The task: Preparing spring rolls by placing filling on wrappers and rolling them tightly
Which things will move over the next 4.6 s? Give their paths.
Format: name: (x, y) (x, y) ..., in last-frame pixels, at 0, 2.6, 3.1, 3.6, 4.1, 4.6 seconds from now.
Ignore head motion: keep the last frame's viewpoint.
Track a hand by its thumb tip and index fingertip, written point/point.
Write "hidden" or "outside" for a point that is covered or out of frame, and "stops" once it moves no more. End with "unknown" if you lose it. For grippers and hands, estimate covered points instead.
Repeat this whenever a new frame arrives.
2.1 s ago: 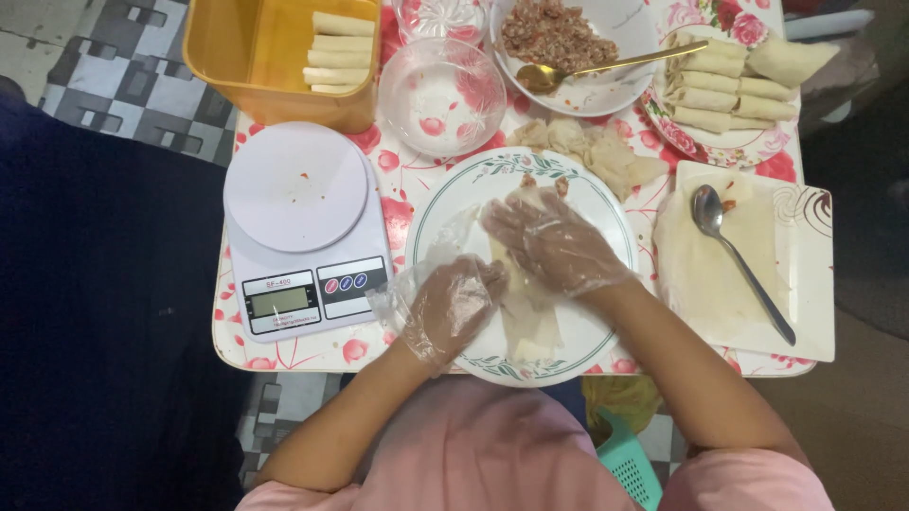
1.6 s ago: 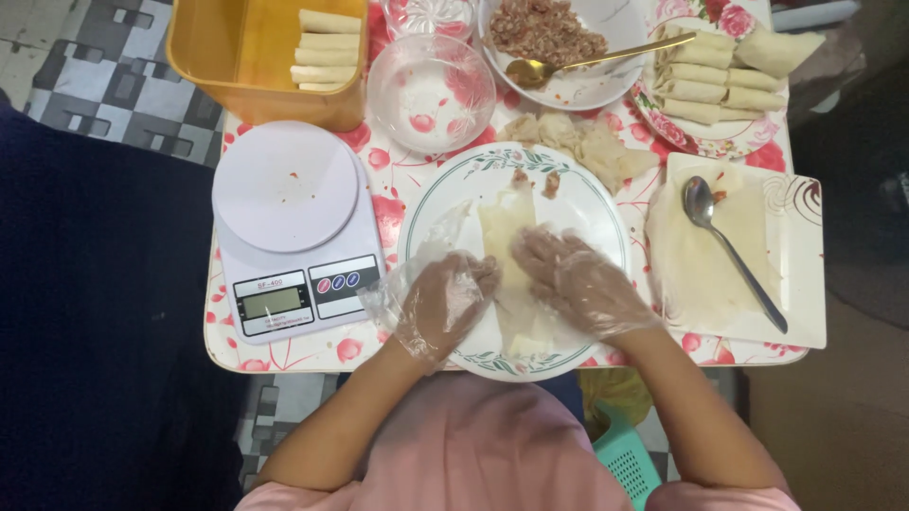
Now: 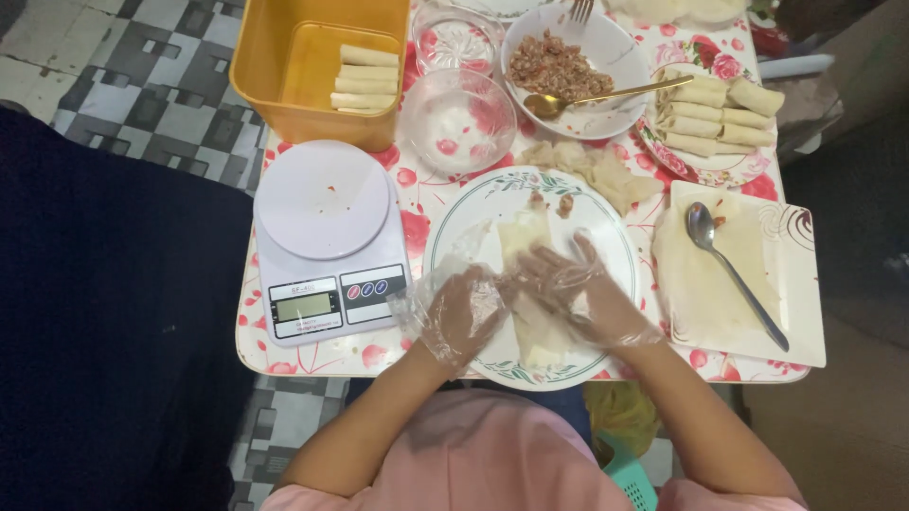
left hand: (508, 304)/(487, 265) (501, 307)/(496, 286) (518, 302)/(499, 282) (496, 292)/(491, 276) (516, 305)/(503, 278) (522, 301)/(502, 281)
right hand: (559, 290)/(518, 273) (543, 234)/(534, 206) (492, 154)/(468, 129) (554, 266)/(521, 247) (546, 272)/(514, 246) (560, 278)/(521, 252)

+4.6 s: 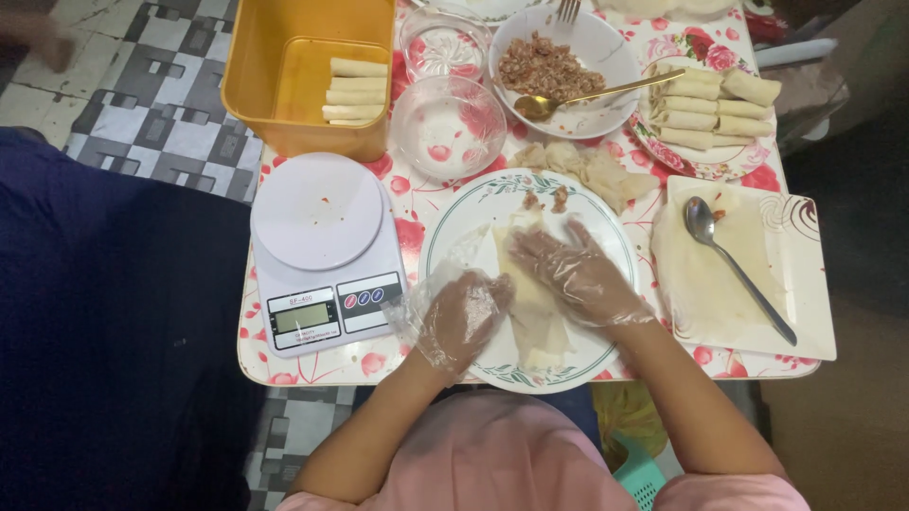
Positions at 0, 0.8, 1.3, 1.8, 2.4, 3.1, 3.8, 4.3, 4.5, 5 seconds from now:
spring roll wrapper with filling: (533, 292) (533, 292) (531, 290) (531, 292) (528, 288) (531, 283) (524, 276) (523, 272) stops
left hand: (515, 301)/(495, 281) (508, 303)/(495, 277) (511, 299)/(494, 263) (510, 315)/(494, 302) (534, 337)/(516, 324) (550, 333)/(523, 333) (518, 314)/(510, 306) (512, 317)/(501, 309) (524, 306)/(511, 302) (517, 296)/(494, 297)
right hand: (554, 276)/(514, 252) (586, 295)/(540, 256) (594, 282)/(545, 266) (588, 314)/(542, 300) (565, 322)/(530, 314) (550, 315)/(525, 301) (561, 333)/(547, 311) (554, 311)/(548, 301) (551, 300)/(549, 294) (547, 296)/(552, 289)

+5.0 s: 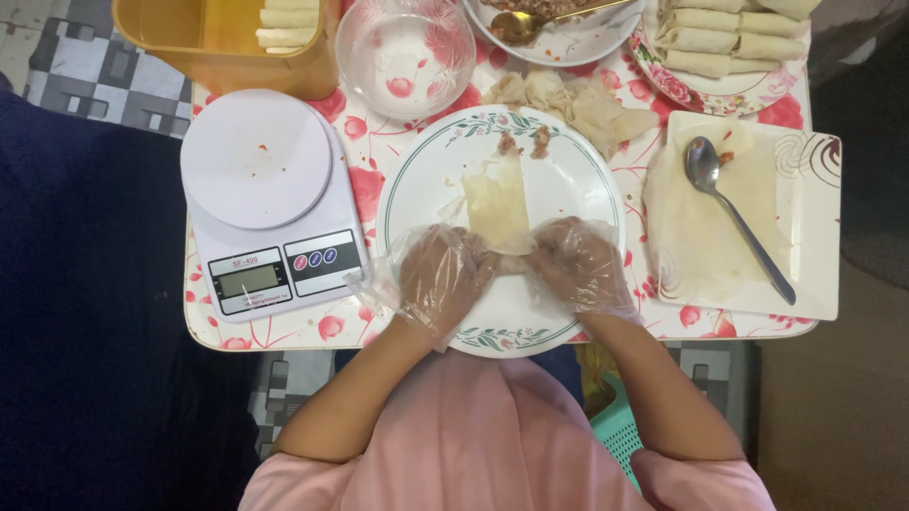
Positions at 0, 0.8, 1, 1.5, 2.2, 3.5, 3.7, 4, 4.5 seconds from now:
left hand: (494, 255)/(470, 254) (494, 250)/(473, 235) (498, 250)/(481, 221) (499, 260)/(493, 245) (505, 258)/(490, 256) (474, 230)/(466, 236) (472, 229)/(471, 233) (474, 224)/(471, 226) (469, 243)/(490, 215)
right hand: (527, 253)/(534, 245) (514, 252)/(540, 241) (514, 255)/(535, 242) (520, 256)/(521, 252) (543, 265)/(528, 263) (506, 274)/(503, 261) (510, 273)/(506, 262) (509, 274)/(512, 265) (513, 272)/(516, 267)

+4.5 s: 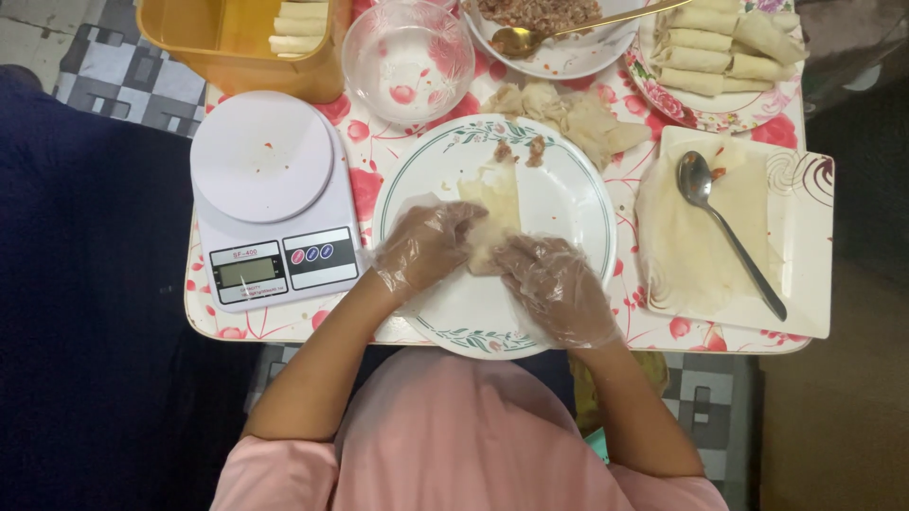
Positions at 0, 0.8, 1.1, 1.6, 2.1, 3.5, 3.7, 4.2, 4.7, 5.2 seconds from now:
left hand: (462, 245)/(484, 219) (484, 236)/(495, 215) (465, 219)/(482, 205) (476, 231)/(491, 201) (481, 230)/(502, 192) (452, 198)/(454, 204) (464, 206)/(467, 209) (460, 202)/(481, 204) (482, 245)/(478, 245) (473, 242)/(471, 235)
right hand: (502, 274)/(505, 268) (498, 270)/(492, 260) (501, 269)/(500, 259) (507, 270)/(496, 255) (511, 266)/(486, 249) (511, 228)/(521, 247) (505, 219)/(519, 239) (514, 223)/(520, 224) (530, 246)/(522, 243) (502, 275)/(499, 263)

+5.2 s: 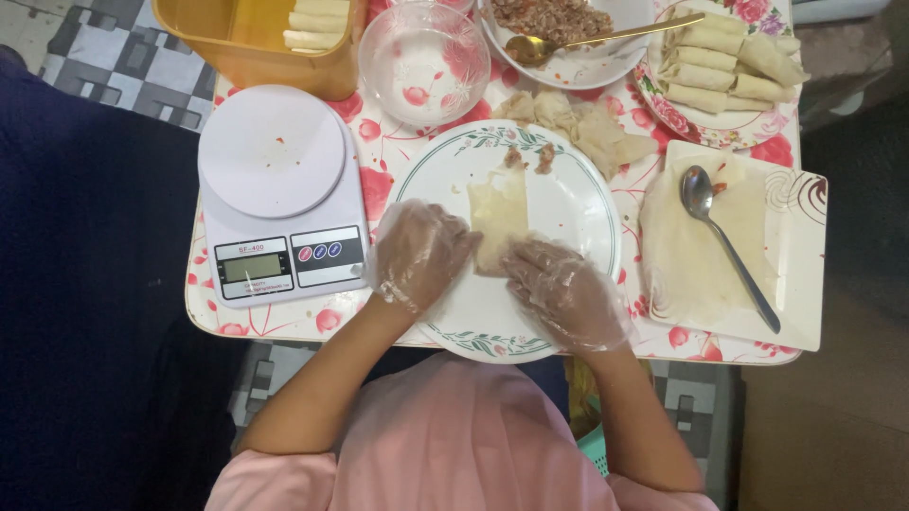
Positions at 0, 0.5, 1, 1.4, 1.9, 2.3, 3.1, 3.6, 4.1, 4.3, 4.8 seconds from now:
left hand: (480, 246)/(478, 239) (486, 258)/(482, 245) (497, 262)/(489, 246) (499, 266)/(487, 258) (500, 258)/(481, 266) (499, 250)/(483, 252) (491, 254)/(478, 259) (489, 242)/(471, 250) (495, 250)/(475, 258) (500, 246)/(477, 254) (482, 239)/(472, 252)
right hand: (509, 279)/(507, 267) (507, 280)/(504, 263) (522, 267)/(518, 255) (503, 278)/(517, 275) (512, 279)/(511, 272) (516, 273)/(518, 263) (504, 257)/(506, 259) (520, 255)/(533, 263) (522, 243)/(524, 249) (520, 237)/(518, 228) (518, 252)/(514, 247)

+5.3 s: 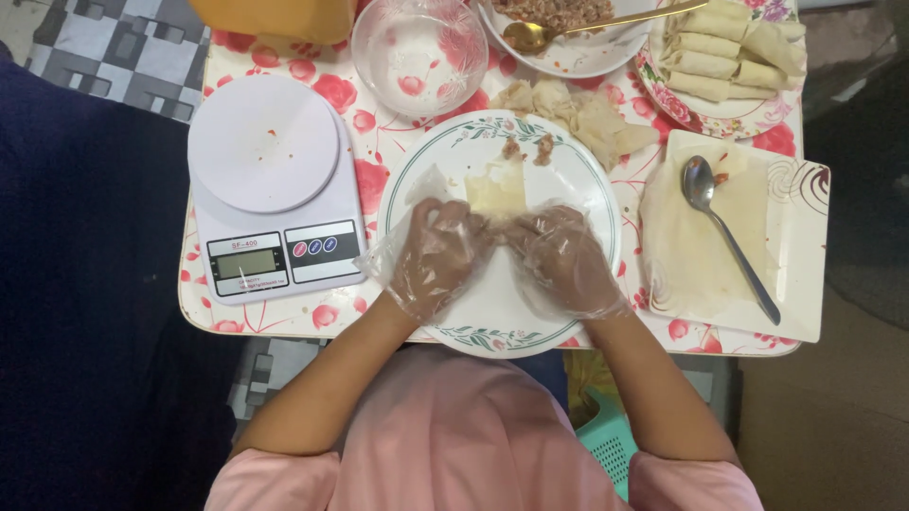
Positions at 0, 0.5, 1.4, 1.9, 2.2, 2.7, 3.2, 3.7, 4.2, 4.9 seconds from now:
spring roll wrapper with filling: (497, 207) (495, 206) (495, 203) (494, 224) (494, 223) (498, 229) stops
small lump of meat filling: (511, 148) (511, 148) (511, 148) (511, 148) (511, 148) (505, 165) (509, 152) (498, 146) (503, 146) (509, 146)
left hand: (473, 237)/(475, 239) (474, 237)/(474, 239) (499, 224)/(476, 229) (475, 241)/(469, 248) (486, 244)/(508, 243) (488, 268)/(486, 258) (500, 252)/(492, 251) (507, 254)/(485, 255) (490, 258)/(488, 258) (493, 242)/(482, 248)
right hand: (505, 237)/(511, 241) (516, 223)/(519, 218) (499, 230)/(509, 241) (510, 250)/(513, 246) (518, 248)/(501, 241) (553, 215)/(504, 192) (519, 165)/(520, 147) (521, 141)/(507, 143) (490, 144)/(490, 136) (514, 169)/(525, 172)

